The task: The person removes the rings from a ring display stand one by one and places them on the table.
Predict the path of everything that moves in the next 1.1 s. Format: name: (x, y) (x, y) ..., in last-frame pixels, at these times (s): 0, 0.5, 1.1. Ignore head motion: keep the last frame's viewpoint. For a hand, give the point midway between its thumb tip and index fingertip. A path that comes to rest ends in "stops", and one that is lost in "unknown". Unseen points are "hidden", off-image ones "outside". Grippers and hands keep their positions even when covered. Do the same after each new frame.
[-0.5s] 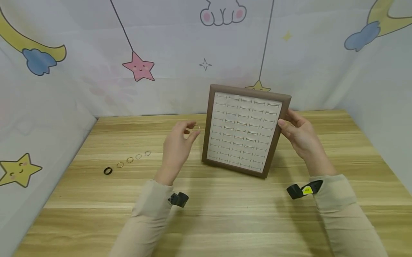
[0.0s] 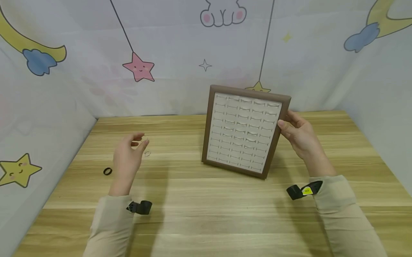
thin metal ring: (145, 138) (109, 162) (99, 176)
left hand: (145, 137) (109, 160) (98, 176)

